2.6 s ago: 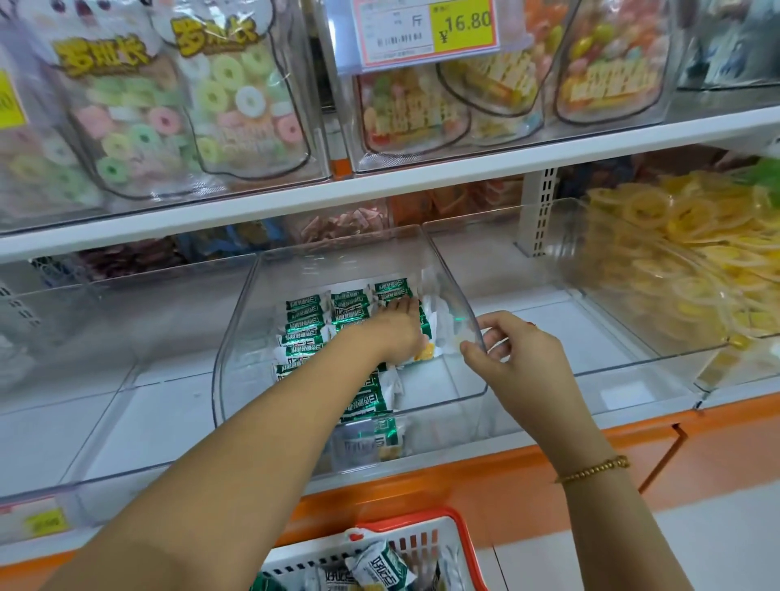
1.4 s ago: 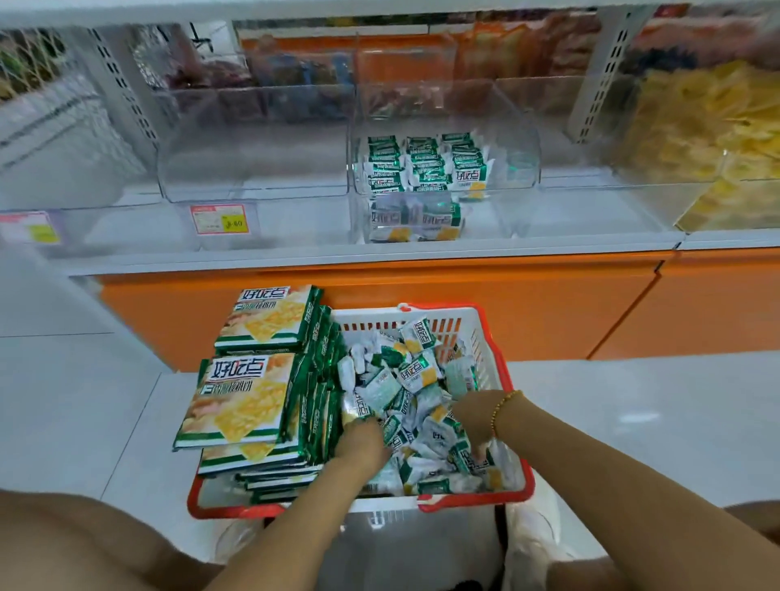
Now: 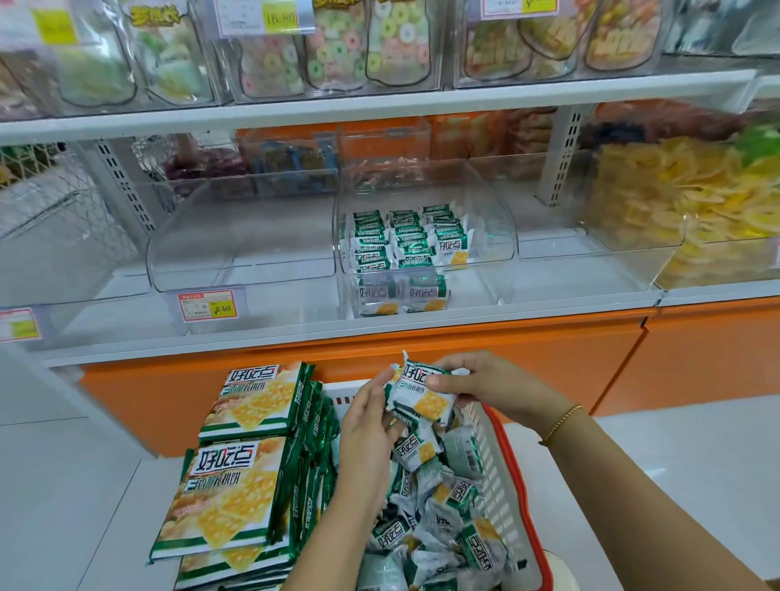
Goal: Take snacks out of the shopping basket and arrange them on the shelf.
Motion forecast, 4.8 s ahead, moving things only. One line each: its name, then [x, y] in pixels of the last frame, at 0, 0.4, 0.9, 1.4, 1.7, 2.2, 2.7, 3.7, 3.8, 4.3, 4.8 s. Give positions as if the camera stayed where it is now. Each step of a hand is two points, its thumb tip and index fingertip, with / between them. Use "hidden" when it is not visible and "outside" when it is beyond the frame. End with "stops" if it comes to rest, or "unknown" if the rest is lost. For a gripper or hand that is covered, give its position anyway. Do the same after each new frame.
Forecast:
green and white snack packet: [422, 392] [446, 373] [439, 382] [464, 215] [463, 247] [462, 257] stops
green and white snack packet: [400, 412] [400, 395] [414, 381] [447, 203] [454, 235] [461, 241] [459, 249] stops
green and white snack packet: hidden hidden hidden hidden hidden hidden hidden [445, 411] [440, 395] [388, 368] [437, 377]
green and white snack packet: hidden hidden hidden hidden hidden hidden hidden [414, 444] [410, 430] [389, 401] [393, 384]
left hand: [385, 389]/[398, 368] [406, 394]/[403, 387] [455, 396]/[427, 361] [473, 224]/[449, 195] [466, 263]/[457, 224] [460, 265]/[445, 231] [400, 296]/[403, 331] [430, 448]/[410, 443] [425, 428]/[406, 428] [385, 388]/[398, 384] [396, 382]/[389, 371]
right hand: [423, 377]/[417, 382] [453, 377]/[444, 360] [433, 387]/[433, 359] [503, 244]/[512, 236] [506, 245]/[511, 233] [510, 250]/[517, 237] [437, 365]/[467, 373] [455, 422]/[442, 404] [449, 407]/[434, 389] [411, 384]/[398, 367] [441, 388]/[433, 346]

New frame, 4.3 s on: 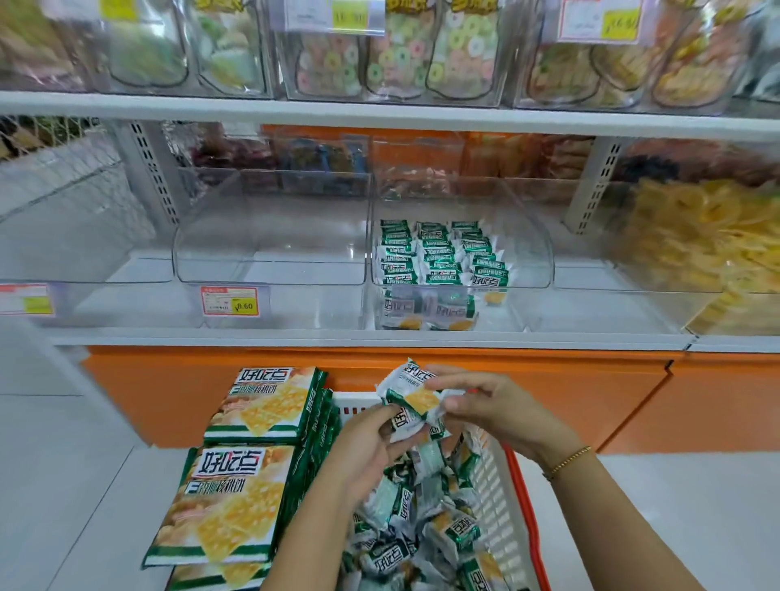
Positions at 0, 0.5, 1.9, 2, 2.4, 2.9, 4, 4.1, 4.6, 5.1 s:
green and white snack packet: [411, 388] [461, 402] [496, 275] [498, 284] [503, 303] [500, 309] stops
green and white snack packet: [405, 420] [411, 403] [482, 266] [485, 274] [496, 290] [489, 279] [489, 279] [489, 279] [489, 279] hidden
green and white snack packet: hidden hidden hidden hidden hidden hidden [380, 461] [392, 455] [413, 453] [506, 265]
green and white snack packet: hidden hidden hidden hidden hidden hidden [456, 479] [462, 450] [455, 419] [588, 310]
left hand: [404, 407]/[417, 404] [417, 402]/[409, 390] [496, 290]/[494, 251] [496, 294]/[493, 259] [508, 293]/[506, 276] [467, 323]/[447, 351] [379, 462]/[364, 459] [384, 451]/[382, 451] [412, 414]/[424, 427] [513, 275]/[507, 243]
right hand: [437, 409]/[422, 388] [466, 416]/[460, 370] [534, 288]/[558, 280] [534, 287]/[557, 281] [537, 288]/[560, 280] [509, 322]/[532, 326] [462, 497]/[461, 472] [463, 464]/[457, 440] [450, 409]/[442, 404] [580, 316]/[580, 307]

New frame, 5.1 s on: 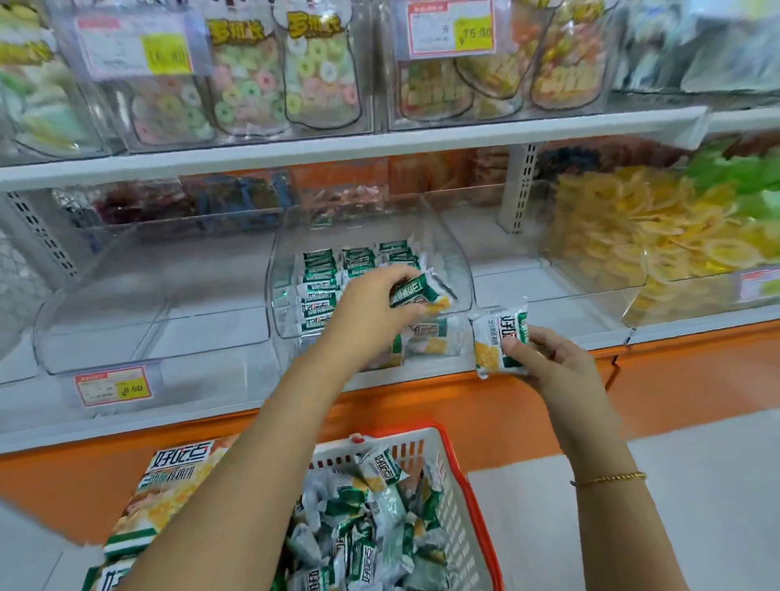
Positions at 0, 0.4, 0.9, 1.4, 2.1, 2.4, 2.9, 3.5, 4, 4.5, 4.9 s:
green and white snack packet: [422, 292] [434, 309] [434, 314] [431, 315] [422, 310] stops
green and white snack packet: [500, 340] [492, 334] [483, 330] [478, 337] [474, 275] [354, 232] [317, 237] stops
green and white snack packets: hidden hidden hidden hidden hidden hidden hidden hidden hidden [391, 509] [362, 483]
left hand: [428, 304]/[419, 269] [438, 307]/[421, 306] [439, 321]/[438, 315] [427, 330]/[423, 327] [399, 281]/[395, 291] [284, 267]/[279, 252] [283, 276]/[270, 275] [313, 388]/[318, 421] [368, 575]/[347, 555] [363, 550]/[359, 562] [340, 507]/[343, 487]
right hand: [502, 339]/[499, 330] [496, 333]/[492, 322] [491, 325]/[486, 313] [487, 337]/[482, 325] [481, 271]/[472, 277] [347, 240]/[365, 230] [316, 242]/[341, 225] [336, 361]/[354, 377] [417, 576]/[391, 527] [394, 504]/[403, 510] [354, 467]/[384, 481]

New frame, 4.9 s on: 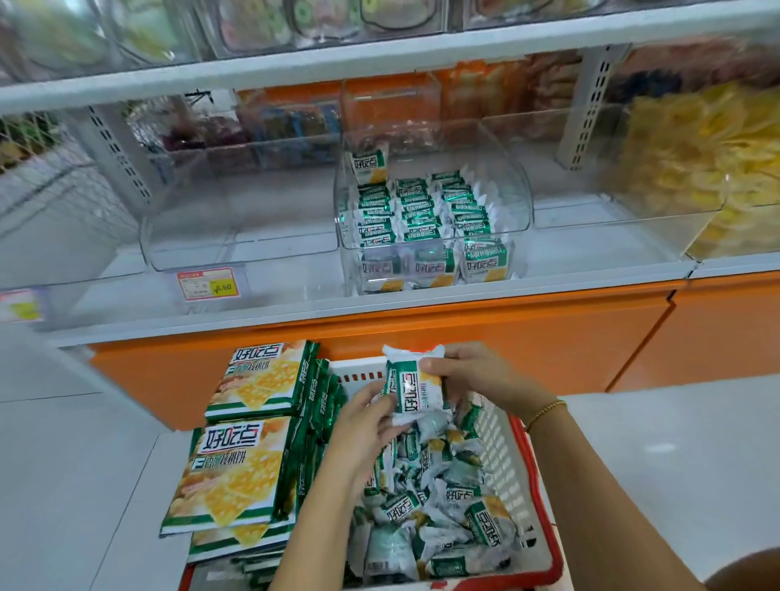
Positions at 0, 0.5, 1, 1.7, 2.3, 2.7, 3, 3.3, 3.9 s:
green and white snack packets: [413, 384] [391, 265] [390, 157] [377, 176] [371, 182] stops
left hand: [394, 401]/[395, 387] [412, 271]/[379, 260] [397, 177]/[376, 162] [364, 176]/[364, 175] [386, 378]/[391, 393] [370, 499]/[365, 443] [368, 489]/[361, 446] [377, 487]/[363, 455] [382, 481]/[374, 461]
right hand: [411, 361]/[433, 382] [407, 245]/[419, 242] [439, 215]/[453, 219] [426, 206]/[431, 194] [418, 372]/[443, 389] [421, 501]/[407, 471] [406, 514]/[399, 484] [419, 472]/[417, 474] [420, 486]/[410, 458]

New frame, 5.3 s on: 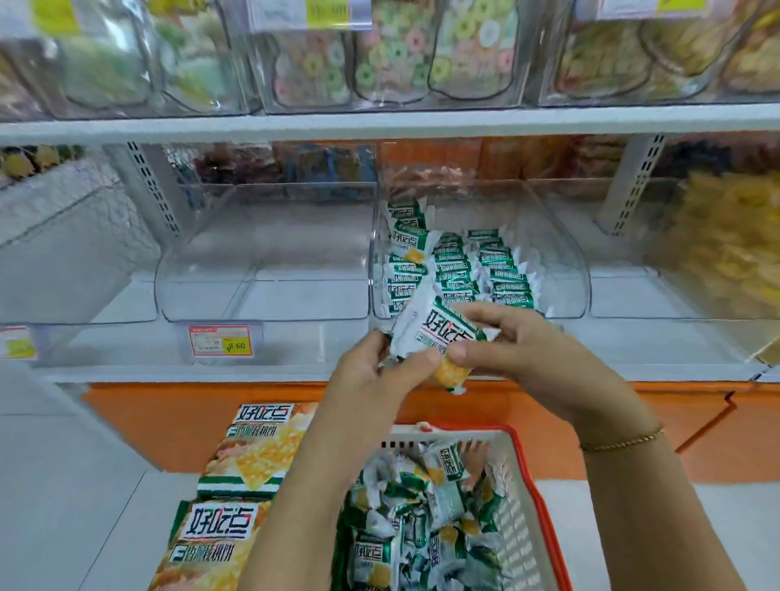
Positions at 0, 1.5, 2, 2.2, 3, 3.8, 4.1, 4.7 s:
green and white snack packets: [436, 334] [399, 249] stops
green and white snack packets: hidden hidden hidden hidden [436, 478] [449, 266] [411, 252] [398, 273]
left hand: [447, 346]/[438, 329] [397, 385]/[394, 412] outside outside [411, 498]/[391, 480] [451, 277]/[434, 260] [421, 343]/[424, 328] [419, 347]/[422, 307]
right hand: [450, 357]/[434, 311] [418, 240]/[432, 236] outside outside [451, 485]/[468, 483] [450, 296]/[444, 262] [409, 268]/[423, 237] [396, 291]/[417, 239]

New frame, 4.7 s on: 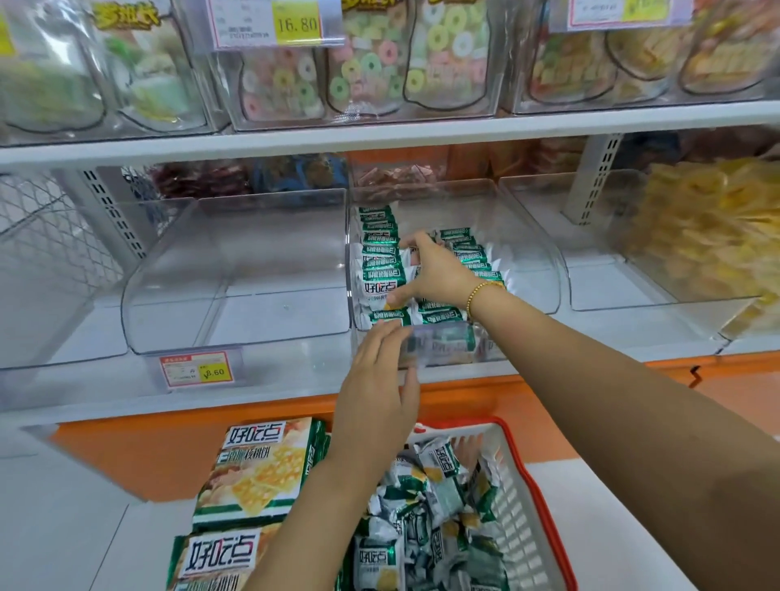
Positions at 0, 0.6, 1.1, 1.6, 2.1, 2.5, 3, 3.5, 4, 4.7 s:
green and white snack packets: hidden hidden hidden [438, 443] [416, 405] [404, 419] [417, 392] [397, 319] [389, 308] [391, 304]
left hand: [412, 362]/[412, 321] outside outside [391, 483]/[420, 451] [390, 435]/[373, 413] [379, 430]/[396, 428] [383, 392]/[394, 382] [383, 321]/[372, 301] [378, 359]/[373, 333] [430, 512]/[425, 536]
right hand: [382, 303]/[398, 248] [445, 517]/[465, 533] outside [453, 445]/[471, 412] [420, 432]/[437, 405] [451, 453]/[409, 427] [415, 429]/[432, 395] [399, 328]/[404, 290] [387, 323]/[373, 284] [454, 487]/[474, 506]

